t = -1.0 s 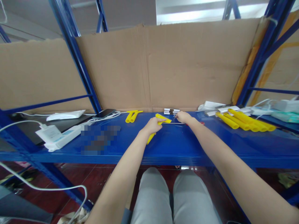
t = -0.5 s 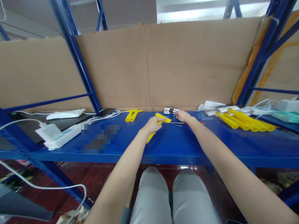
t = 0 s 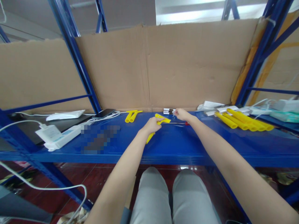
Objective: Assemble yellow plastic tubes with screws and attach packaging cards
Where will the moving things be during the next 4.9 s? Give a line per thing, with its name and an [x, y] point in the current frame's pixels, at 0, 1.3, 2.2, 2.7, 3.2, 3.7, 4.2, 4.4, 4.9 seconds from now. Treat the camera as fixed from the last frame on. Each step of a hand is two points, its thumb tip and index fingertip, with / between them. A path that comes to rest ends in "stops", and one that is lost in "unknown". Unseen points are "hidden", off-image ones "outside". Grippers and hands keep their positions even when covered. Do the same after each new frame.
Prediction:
thin metal blade: [174, 114] [165, 121] [164, 121] [165, 121] [164, 115] hidden hidden hidden hidden
left hand: [159, 126]/[164, 118] [161, 127]/[166, 121] [162, 126]/[167, 121] [161, 125]/[168, 121] [161, 120]/[166, 112] [161, 117]/[156, 108] [163, 119]/[159, 112] stops
right hand: [176, 114]/[174, 116] [173, 119]/[166, 121] [173, 117]/[167, 117] [173, 118]/[167, 117] [176, 112]/[171, 111] [185, 117]/[181, 115] [183, 118]/[179, 117] stops

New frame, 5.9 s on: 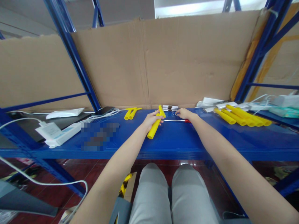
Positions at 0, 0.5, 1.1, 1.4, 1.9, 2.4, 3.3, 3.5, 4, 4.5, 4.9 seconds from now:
left hand: [164, 117]/[159, 110] [164, 118]/[160, 110] [162, 118]/[158, 111] [161, 118]/[160, 112] [162, 117]/[163, 111] [163, 117]/[163, 111] [163, 116]/[164, 111] [163, 118]/[163, 112] [163, 117]/[163, 112] [163, 118]/[164, 112] [158, 113]/[157, 108]
right hand: [178, 115]/[174, 114] [176, 115]/[174, 115] [171, 109]/[171, 110] [163, 109]/[164, 110] [161, 111]/[163, 111] [162, 111]/[164, 110] [163, 111]/[165, 109] [163, 111]/[165, 109] [163, 112]/[164, 110] [162, 111]/[163, 111] [168, 107]/[166, 109]

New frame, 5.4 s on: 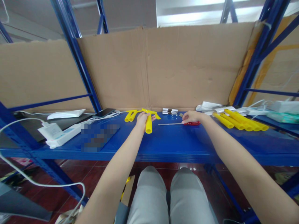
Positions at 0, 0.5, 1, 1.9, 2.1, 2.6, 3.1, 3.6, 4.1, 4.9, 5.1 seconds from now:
red-handled screwdriver: [181, 124] [181, 122] [182, 107] [181, 111] [181, 111] [180, 111] [180, 111] [180, 110] [178, 112] [176, 110] [176, 110]
left hand: [150, 114]/[147, 109] [151, 114]/[149, 109] [157, 117]/[154, 112] [160, 116]/[156, 112] [160, 117]/[157, 112] [158, 118]/[157, 112] [160, 117]/[157, 112] [158, 119]/[156, 113] [155, 117]/[154, 110] [153, 116]/[151, 106] [153, 115]/[151, 106]
right hand: [181, 123]/[183, 122] [184, 122]/[185, 121] [186, 109]/[187, 109] [184, 112]/[184, 111] [184, 112]/[184, 112] [184, 113]/[185, 112] [184, 112]/[184, 111] [183, 110]/[184, 110] [182, 113]/[183, 112] [181, 111]/[180, 111] [180, 113]/[180, 110]

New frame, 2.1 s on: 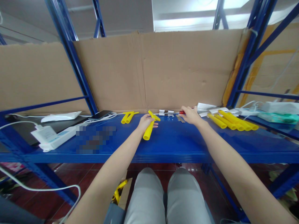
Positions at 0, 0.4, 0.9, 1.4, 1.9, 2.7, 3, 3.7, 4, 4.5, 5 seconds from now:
yellow T-shaped plastic tube: [149, 127] [149, 126] [149, 127] [148, 127] [146, 127] [144, 125] stops
left hand: [156, 118]/[153, 113] [155, 119]/[154, 114] [156, 119]/[154, 114] [154, 121]/[153, 115] [151, 119]/[151, 112] [149, 117]/[147, 108] stops
right hand: [180, 114]/[180, 113] [180, 114]/[180, 113] [180, 113]/[180, 112] [179, 111]/[179, 112] [177, 114]/[178, 114] [176, 113]/[176, 113] [176, 114]/[176, 112] stops

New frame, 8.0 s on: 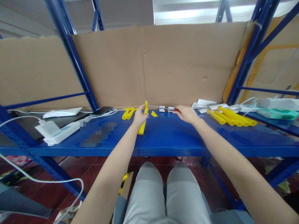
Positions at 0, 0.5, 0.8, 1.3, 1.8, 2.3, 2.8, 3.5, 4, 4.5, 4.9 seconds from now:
red-handled screwdriver: [171, 109] [171, 109] [171, 109] [171, 109] [171, 110] [171, 110] [171, 110] [171, 111] [172, 112] [173, 113] [175, 115]
left hand: [148, 114]/[146, 104] [148, 114]/[146, 104] [148, 114]/[147, 104] [149, 114]/[146, 104] [148, 114]/[146, 104] [149, 115]/[147, 104] [149, 116]/[148, 106] [149, 115]/[149, 106] [150, 116]/[151, 109] stops
right hand: [174, 111]/[175, 110] [174, 111]/[175, 110] [175, 111]/[175, 109] [174, 112]/[176, 110] [174, 113]/[175, 112] [174, 113]/[176, 111] [175, 113]/[176, 113] [175, 113]/[175, 113] [175, 114]/[176, 114] [175, 116]/[176, 116] [179, 117]/[179, 117]

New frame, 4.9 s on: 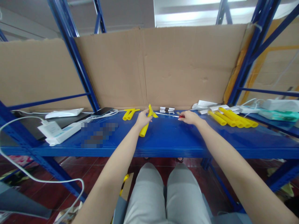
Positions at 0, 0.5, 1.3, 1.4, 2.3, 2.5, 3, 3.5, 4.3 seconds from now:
red-handled screwdriver: [175, 116] [179, 118] stops
thin metal blade: hidden [179, 114] [179, 114] [179, 114] [179, 114] [179, 114] [179, 114] [176, 109] [168, 106]
right hand: [179, 118]/[180, 118] [183, 120]/[184, 120] [185, 120]/[185, 121] [184, 120]/[184, 121] [182, 119]/[182, 118] [182, 118]/[181, 117] [179, 112]/[179, 113] [173, 105]/[177, 109] [172, 108]/[172, 108]

